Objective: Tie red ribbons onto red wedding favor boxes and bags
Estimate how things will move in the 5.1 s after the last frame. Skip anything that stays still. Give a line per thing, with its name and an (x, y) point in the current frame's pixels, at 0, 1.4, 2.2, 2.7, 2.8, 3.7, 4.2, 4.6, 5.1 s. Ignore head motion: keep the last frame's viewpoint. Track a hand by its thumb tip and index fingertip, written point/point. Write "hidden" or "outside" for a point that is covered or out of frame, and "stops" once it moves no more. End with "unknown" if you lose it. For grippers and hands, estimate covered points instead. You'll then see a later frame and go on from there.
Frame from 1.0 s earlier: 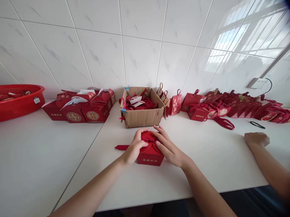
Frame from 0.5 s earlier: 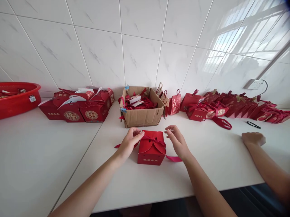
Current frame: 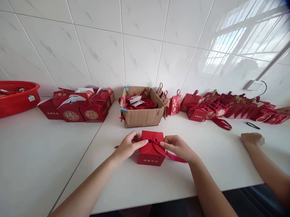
small red favor box with petal top: (152, 149) (152, 149) (152, 149) (154, 154) (154, 153) (151, 154) (153, 155) (157, 155) (155, 157)
red satin ribbon: (153, 142) (153, 143) (157, 136) (159, 137) (160, 136) (159, 142) (158, 141) (158, 142) (155, 139)
left hand: (149, 139)/(140, 142) (147, 140)/(130, 143) (147, 140)/(142, 138) (162, 127)/(159, 126) (162, 127)/(158, 127) (148, 135)/(141, 145) (141, 143)/(137, 145) (154, 137)/(155, 139) (156, 125)/(159, 120)
right hand: (160, 142)/(168, 150) (164, 141)/(172, 149) (164, 131)/(157, 131) (162, 135)/(157, 133) (162, 137)/(161, 131) (161, 141)/(157, 146) (160, 137)/(156, 144) (158, 142)/(153, 144) (153, 141)/(160, 152)

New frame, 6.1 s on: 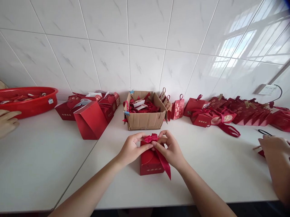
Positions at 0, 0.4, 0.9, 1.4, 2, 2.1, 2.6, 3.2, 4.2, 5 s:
small red favor box with petal top: (151, 160) (151, 160) (151, 160) (151, 160) (151, 160) (151, 160) (151, 164) stops
red satin ribbon: (152, 140) (150, 143) (153, 144) (153, 145) (153, 144) (153, 143) (153, 149) (155, 151) (148, 158) (149, 159)
left hand: (155, 143)/(153, 142) (154, 145)/(151, 146) (151, 145)/(151, 147) (150, 144)/(151, 147) (151, 145)/(147, 149) (152, 147)/(150, 148) (150, 152)/(149, 153) (149, 152)/(149, 153) (147, 152)/(148, 155) (152, 148)/(146, 154)
right hand: (153, 141)/(159, 139) (155, 145)/(153, 144) (155, 147)/(153, 149) (154, 146)/(154, 153) (154, 143)/(152, 150) (154, 143)/(152, 149) (158, 140)/(156, 142) (163, 147)/(169, 154) (164, 153)/(150, 160) (162, 156)/(149, 161)

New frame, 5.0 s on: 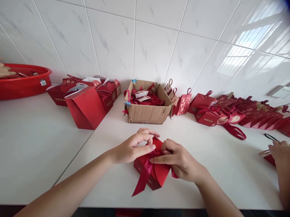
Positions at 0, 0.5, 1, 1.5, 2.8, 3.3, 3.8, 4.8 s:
small red favor box with petal top: (154, 166) (156, 167) (159, 167) (158, 169) (155, 164) (154, 163) (155, 162) (145, 167)
red satin ribbon: (150, 159) (154, 157) (159, 158) (160, 158) (155, 155) (154, 153) (156, 151) (152, 154)
left hand: (155, 147)/(147, 152) (157, 150)/(144, 152) (161, 158)/(143, 155) (160, 155)/(141, 154) (155, 144)/(148, 152) (153, 141)/(147, 148) (152, 140)/(147, 149) (155, 155)/(142, 153)
right hand: (166, 156)/(150, 162) (167, 153)/(159, 156) (171, 146)/(171, 145) (173, 148)/(175, 145) (156, 153)/(157, 155) (157, 152)/(157, 154) (158, 148)/(160, 151) (162, 136)/(165, 137)

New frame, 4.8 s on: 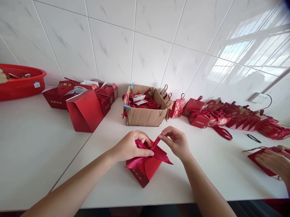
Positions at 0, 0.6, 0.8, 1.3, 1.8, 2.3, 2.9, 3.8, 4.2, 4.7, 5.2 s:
small red favor box with petal top: (146, 164) (140, 153) (140, 152) (141, 151) (141, 150) (146, 156) (150, 151) (152, 149) (151, 148) (151, 148) (189, 119)
red satin ribbon: (151, 153) (146, 139) (146, 138) (146, 138) (147, 138) (148, 146) (152, 138) (153, 138) (154, 138) (152, 137) (199, 116)
left hand: (154, 153)/(142, 152) (148, 140)/(142, 140) (148, 139)/(143, 139) (147, 138)/(140, 137) (148, 138)/(138, 136) (143, 126)/(131, 134) (149, 138)/(139, 147) (142, 142)/(133, 146) (139, 122)/(128, 138) (141, 136)/(136, 141) (142, 138)/(135, 144)
right hand: (160, 137)/(162, 137) (155, 142)/(159, 154) (154, 141)/(158, 153) (156, 145)/(158, 154) (160, 149)/(166, 157) (154, 136)/(153, 132) (154, 135)/(157, 125) (154, 137)/(158, 125) (167, 132)/(159, 124) (162, 154)/(153, 130) (190, 120)/(194, 117)

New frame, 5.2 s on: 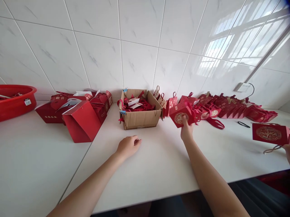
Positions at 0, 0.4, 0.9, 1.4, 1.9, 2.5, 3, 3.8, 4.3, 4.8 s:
small red favor box with petal top: (182, 116) (176, 115) stops
red satin ribbon: (191, 111) (177, 109) stops
plain red tapered favor bag: (82, 122) (82, 122) (84, 119) (102, 127) (107, 131) (137, 149) (140, 149) (150, 147) (160, 134) (161, 132)
left hand: (141, 140)/(135, 146) (133, 132)/(131, 129) (95, 124)/(67, 118) (97, 122)/(88, 118) (102, 126)/(76, 116) (132, 141)/(128, 135) (133, 138)/(130, 137) (142, 135)/(139, 135) (142, 101)/(139, 101) unknown
right hand: (183, 116)/(187, 112) (174, 123)/(175, 122) (171, 124)/(172, 123) (171, 123)/(171, 124) (153, 136)/(154, 129) (151, 140)/(153, 128) (155, 134)/(152, 134) (154, 133)/(152, 133) (163, 123)/(162, 124) (163, 123)/(161, 123)

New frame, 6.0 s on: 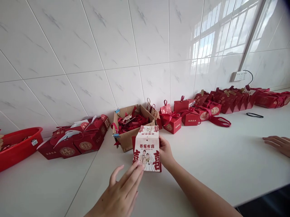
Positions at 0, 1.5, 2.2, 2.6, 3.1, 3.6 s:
plain red tapered favor bag: (146, 154) (145, 160) (145, 161) (143, 161) (139, 157) (139, 156)
left hand: (138, 188)/(147, 172) (148, 148)/(146, 145) (148, 149)/(143, 149) (145, 149)/(142, 151) (141, 146)/(138, 149) (142, 147)/(135, 151)
right hand: (149, 146)/(149, 139) (149, 145)/(151, 141) (151, 143)/(153, 142) (149, 141)/(152, 143) (130, 119)/(132, 118) (131, 125)/(131, 123)

